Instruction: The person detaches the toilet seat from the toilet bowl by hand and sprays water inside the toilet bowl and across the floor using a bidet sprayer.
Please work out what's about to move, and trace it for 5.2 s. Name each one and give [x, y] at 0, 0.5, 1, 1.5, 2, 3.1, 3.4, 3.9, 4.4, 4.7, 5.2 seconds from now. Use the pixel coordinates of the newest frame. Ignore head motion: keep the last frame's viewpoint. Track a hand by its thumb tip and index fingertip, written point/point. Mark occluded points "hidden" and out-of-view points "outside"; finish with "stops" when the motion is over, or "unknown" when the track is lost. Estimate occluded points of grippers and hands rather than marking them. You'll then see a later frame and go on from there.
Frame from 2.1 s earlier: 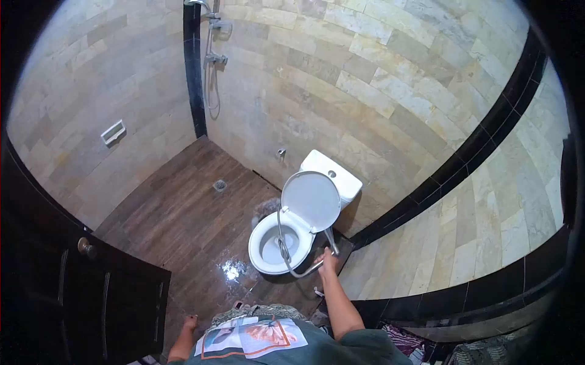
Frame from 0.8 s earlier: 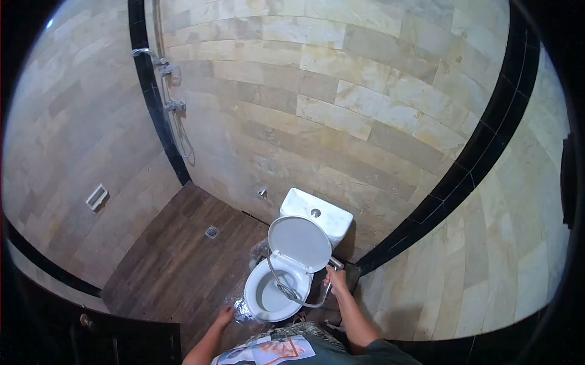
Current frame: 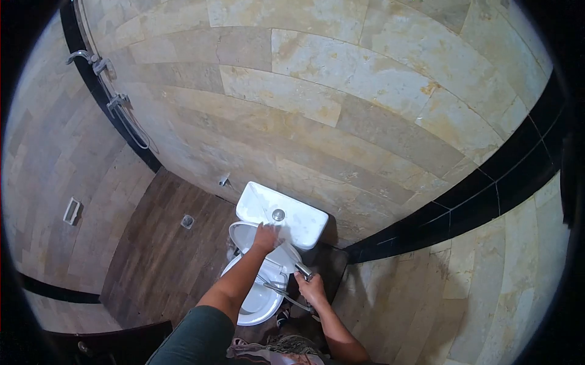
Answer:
chrome bidet sprayer with hose: [305, 273] [290, 287] [289, 281] [265, 279] [279, 275] [310, 278] [306, 269] [298, 263] [308, 263] [310, 267] [300, 275]
white oval toilet lid: [263, 245] [256, 266] [252, 274] [250, 273] [251, 275] [252, 274] [252, 273] [254, 268] [259, 258] [266, 246] [266, 246]
left hand: [284, 235]/[279, 225] [259, 277]/[260, 274] [230, 289]/[224, 271] [231, 291]/[231, 284] [229, 293]/[230, 288] [230, 290]/[232, 287] [230, 289]/[233, 286] [235, 278]/[238, 276] [243, 258]/[250, 259] [245, 260]/[250, 259] [286, 294]/[284, 285]
right hand: [297, 273]/[301, 282] [285, 290]/[291, 290] [284, 286]/[291, 288] [261, 284]/[268, 285] [275, 279]/[282, 281] [305, 280]/[311, 284] [301, 271]/[306, 276] [292, 264]/[298, 268] [302, 262]/[308, 267] [302, 267]/[307, 272] [292, 269]/[291, 281]

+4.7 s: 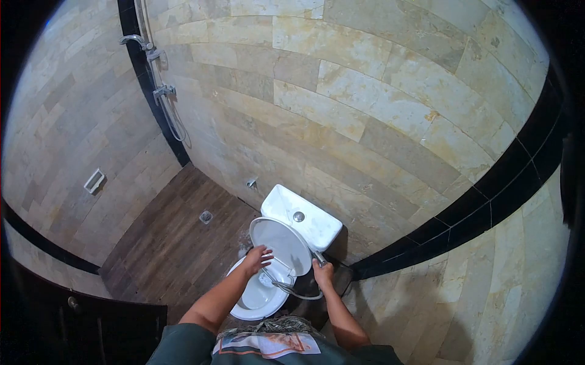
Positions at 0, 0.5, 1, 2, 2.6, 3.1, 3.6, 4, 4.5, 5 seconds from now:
chrome bidet sprayer with hose: [321, 261] [311, 265] [297, 269] [185, 285] [173, 291] [182, 314] [202, 332] [225, 330] [263, 338] [267, 337]
left hand: [264, 247]/[269, 248] [297, 280]/[296, 274] [294, 275]/[287, 273] [185, 296]/[188, 302] [173, 305]/[175, 310] [179, 325]/[182, 328] [199, 342]/[201, 336] [197, 337]/[199, 331] [179, 351]/[178, 350] [176, 345]/[177, 347]
right hand: [315, 260]/[318, 266] [305, 259]/[303, 269] [301, 259]/[296, 265] [296, 217]/[301, 214] [319, 322]/[326, 316] [243, 342]/[248, 333] [187, 333]/[187, 334] [217, 328]/[220, 332] [256, 335]/[258, 338] [260, 333]/[262, 336]

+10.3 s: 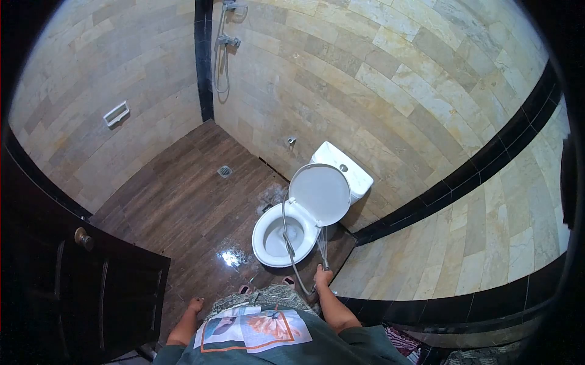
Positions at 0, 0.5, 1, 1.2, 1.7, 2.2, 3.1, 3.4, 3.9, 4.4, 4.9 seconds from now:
chrome bidet sprayer with hose: [325, 267] [325, 267] [314, 255] [305, 248] [286, 233] [279, 242] [271, 275] [253, 275] [229, 268] [231, 243] [235, 211]
left hand: [204, 299]/[201, 302] [204, 299]/[202, 301] [206, 300]/[204, 302] [207, 300]/[206, 302] [211, 315]/[210, 318] [209, 319]/[208, 321] [226, 358]/[227, 361] [212, 362]/outside [164, 346]/[168, 350] [151, 318]/[152, 322] [148, 246]/[149, 251]
right hand: [320, 264]/[320, 271] [319, 266]/[320, 272] [307, 256]/[311, 262] [302, 250]/[306, 252] [287, 236]/[290, 236] [281, 246]/[285, 244] [272, 279]/[274, 276] [257, 280]/[258, 278] [232, 271]/[235, 271] [233, 243]/[236, 245] [235, 214]/[238, 216]

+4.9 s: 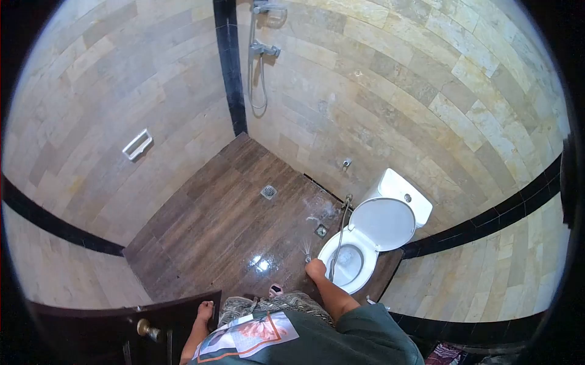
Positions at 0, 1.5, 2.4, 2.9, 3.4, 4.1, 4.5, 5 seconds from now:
chrome bidet sprayer with hose: [309, 261] [320, 246] [370, 328] [364, 332] [363, 345] [387, 342] [400, 336] [398, 332]
left hand: [210, 301]/[211, 305] [221, 195]/[220, 196] [268, 254]/[264, 254] [251, 277]/[245, 276] [231, 313]/[230, 312] [247, 337]/[242, 335] [295, 338]/[291, 340] [247, 359]/[242, 360]
right hand: [310, 265]/[312, 265] [315, 241]/[318, 250] [370, 322]/[367, 325] [365, 327]/[362, 329] [368, 337]/[364, 341] [387, 335]/[384, 340] [401, 329]/[399, 333] [397, 328]/[395, 331]

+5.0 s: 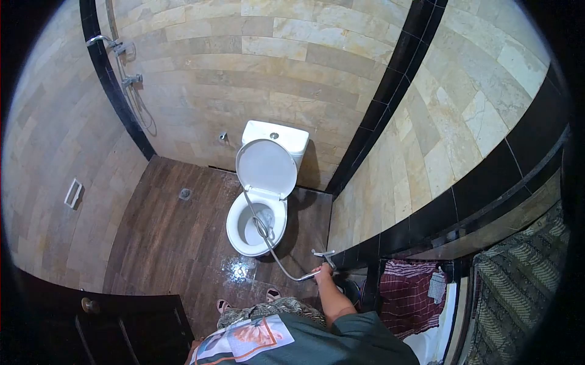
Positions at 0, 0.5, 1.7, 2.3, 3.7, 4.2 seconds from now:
chrome bidet sprayer with hose: [327, 266] [327, 264] [333, 264] [332, 264] [325, 223] [315, 231]
left hand: [198, 340]/[197, 342] [206, 313]/[206, 316] [209, 322]/[211, 327] stops
right hand: [323, 262]/[323, 265] [322, 261]/[322, 263] [331, 258]/[329, 262] [329, 258]/[327, 262] [316, 219]/[318, 225] [305, 226]/[307, 232]

